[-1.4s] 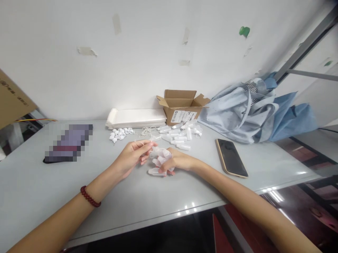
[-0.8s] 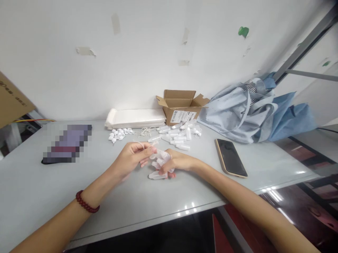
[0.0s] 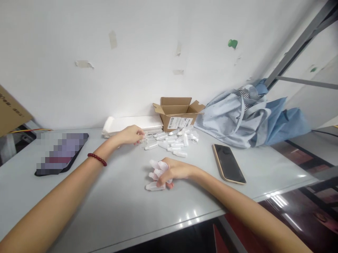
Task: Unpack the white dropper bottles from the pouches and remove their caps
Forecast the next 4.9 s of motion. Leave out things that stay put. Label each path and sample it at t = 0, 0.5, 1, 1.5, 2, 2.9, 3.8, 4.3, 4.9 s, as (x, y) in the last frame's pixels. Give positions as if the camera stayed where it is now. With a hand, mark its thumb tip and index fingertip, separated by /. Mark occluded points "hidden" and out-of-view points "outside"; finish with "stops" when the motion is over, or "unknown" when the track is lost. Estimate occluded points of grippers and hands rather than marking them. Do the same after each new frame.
bunch of uncapped translucent dropper bottles: (158, 176) (159, 176) (161, 165) (173, 139) (168, 141) hidden hidden hidden hidden
left hand: (144, 138)/(144, 139) (142, 144)/(142, 143) (144, 148)/(142, 148) (149, 152)/(148, 153) (157, 154)/(154, 154) (179, 164)/(178, 165) (177, 161)/(178, 161) stops
right hand: (159, 187)/(163, 185) (159, 189)/(163, 184) (159, 173)/(164, 168) (173, 141)/(173, 134) (167, 144)/(168, 137) (168, 138)/(168, 137) (193, 127)/(188, 126) (191, 134)/(181, 128) (194, 128)/(189, 123)

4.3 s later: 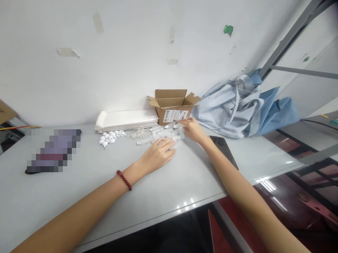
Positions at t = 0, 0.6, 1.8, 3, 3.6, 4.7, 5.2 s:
bunch of white-capped dropper bottles: hidden (184, 122) (183, 128) (182, 124) (167, 123) hidden (185, 127)
right hand: (187, 127)/(177, 122) (189, 121)/(185, 116) (181, 132)/(184, 131) (179, 127)/(180, 123) (172, 125)/(169, 126) unknown

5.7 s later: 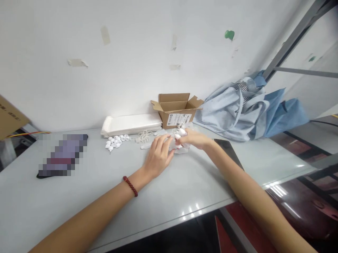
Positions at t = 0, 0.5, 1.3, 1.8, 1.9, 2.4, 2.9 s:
bunch of white-capped dropper bottles: (180, 135) (176, 139) (200, 125) (198, 129) (205, 123) (159, 138) (156, 147)
left hand: (172, 149)/(174, 139) (166, 143)/(167, 152) (182, 166)/(187, 163) (181, 164)/(185, 159) (180, 163)/(184, 159) (151, 143)/(150, 141) (161, 156)/(154, 150)
right hand: (176, 144)/(179, 143) (167, 150)/(169, 146) (204, 130)/(197, 126) (202, 133)/(199, 130) (201, 130)/(202, 126) (152, 150)/(157, 143) (151, 160)/(154, 139)

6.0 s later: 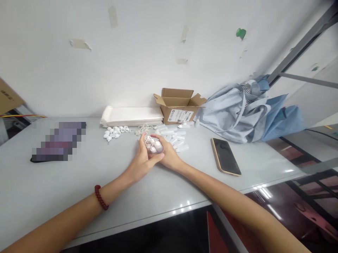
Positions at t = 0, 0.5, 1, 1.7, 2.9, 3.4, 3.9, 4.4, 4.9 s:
right hand: (148, 156)/(150, 137) (149, 156)/(151, 146) (152, 156)/(154, 146) (153, 156)/(155, 146) (153, 161)/(154, 151) (153, 159)/(154, 150) (153, 158)/(154, 150) (154, 159)/(152, 149) (152, 160)/(150, 151)

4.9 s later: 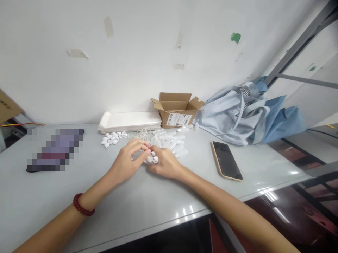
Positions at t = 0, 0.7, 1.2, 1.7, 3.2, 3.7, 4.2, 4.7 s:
small white bottle cap: hidden hidden hidden hidden hidden (145, 154) (139, 153) (134, 157)
left hand: (149, 152)/(149, 155) (148, 152)/(149, 156) (148, 156)/(147, 165) (139, 145)/(138, 152) (146, 157)/(138, 167) (146, 155)/(137, 168) (142, 150)/(138, 158) (146, 150)/(139, 156)
right hand: (151, 167)/(148, 157) (150, 165)/(148, 154) (149, 164)/(147, 153) (150, 163)/(148, 150) (146, 168)/(149, 153) (145, 168)/(149, 153) (146, 166)/(151, 152) (146, 165)/(151, 151)

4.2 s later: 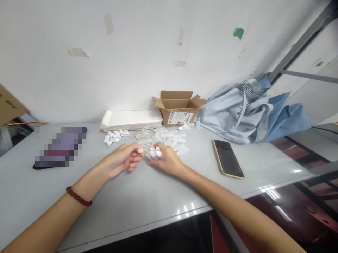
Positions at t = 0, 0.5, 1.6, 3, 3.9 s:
small white bottle cap: (140, 150) (136, 154) (133, 154) hidden hidden
small white bottle cap: hidden hidden hidden (146, 152) (139, 154)
left hand: (144, 148)/(140, 156) (147, 148)/(141, 153) (152, 156)/(146, 159) (147, 155)/(140, 164) (143, 151)/(132, 158)

